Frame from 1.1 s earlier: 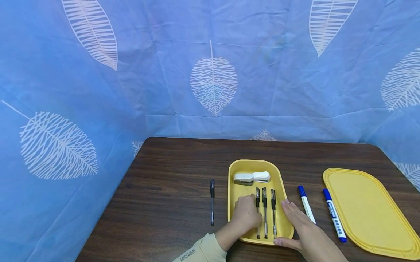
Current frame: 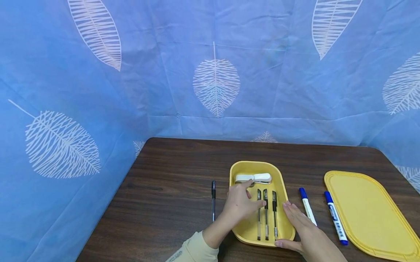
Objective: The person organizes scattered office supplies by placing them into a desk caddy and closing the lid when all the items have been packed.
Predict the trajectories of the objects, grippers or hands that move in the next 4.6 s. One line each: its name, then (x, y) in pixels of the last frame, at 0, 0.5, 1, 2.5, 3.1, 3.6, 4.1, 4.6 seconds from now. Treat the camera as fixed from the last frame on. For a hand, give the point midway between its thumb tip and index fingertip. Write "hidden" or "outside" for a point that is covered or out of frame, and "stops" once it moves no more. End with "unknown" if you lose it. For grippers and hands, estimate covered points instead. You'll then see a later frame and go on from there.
left hand: (264, 191) (261, 180) (251, 169) (216, 173) (218, 186) (220, 189) (220, 193) (219, 196)

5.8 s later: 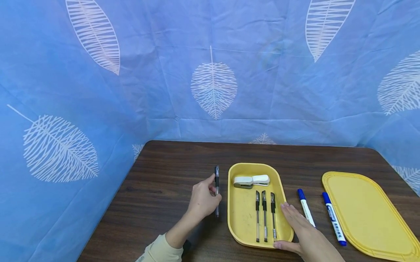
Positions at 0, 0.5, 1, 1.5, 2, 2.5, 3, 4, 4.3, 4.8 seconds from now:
black gel pen: (217, 191) (239, 196) (249, 207) (251, 209) (251, 210) (251, 212) stops
left hand: (221, 184) (242, 188) (252, 199) (254, 201) (255, 203) (255, 204) (255, 204) (256, 203) (258, 201) (255, 188)

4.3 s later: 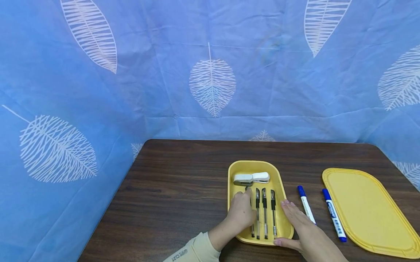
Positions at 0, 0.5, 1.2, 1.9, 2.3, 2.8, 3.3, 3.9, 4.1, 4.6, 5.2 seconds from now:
left hand: (258, 199) (255, 186) (248, 178) (236, 187) (234, 198) (236, 214) (239, 220) stops

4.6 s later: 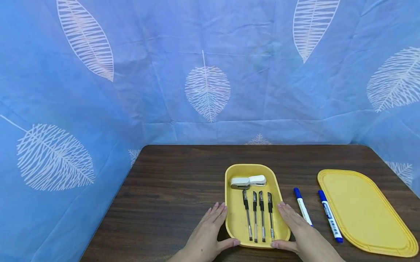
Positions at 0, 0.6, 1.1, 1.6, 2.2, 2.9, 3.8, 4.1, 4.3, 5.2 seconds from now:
white marker with blue cap: (303, 210) (303, 210) (303, 210) (303, 210) (303, 210) (303, 210) (303, 210) (305, 211) (305, 211) (299, 198)
right hand: (278, 223) (282, 220) (302, 194) (312, 191) (310, 199) (307, 204) (304, 204) (305, 204) (305, 204) (300, 190)

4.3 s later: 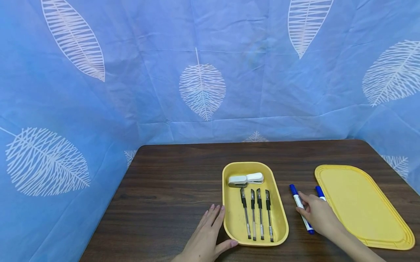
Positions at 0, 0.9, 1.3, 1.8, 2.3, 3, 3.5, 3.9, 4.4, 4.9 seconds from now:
white marker with blue cap: (302, 209) (296, 196) (290, 192) (275, 188) (251, 196) (233, 207) (230, 210) stops
right hand: (303, 201) (297, 187) (291, 185) (277, 181) (254, 188) (237, 199) (233, 202) stops

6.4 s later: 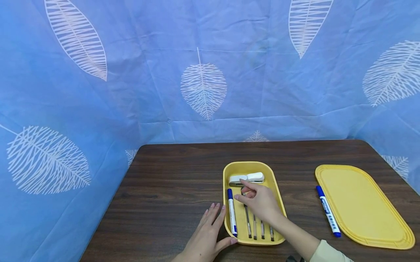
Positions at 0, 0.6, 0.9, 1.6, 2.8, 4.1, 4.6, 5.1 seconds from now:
right hand: (242, 188) (248, 182) (255, 177) (284, 162) (327, 174) (329, 196) (329, 199) (328, 201)

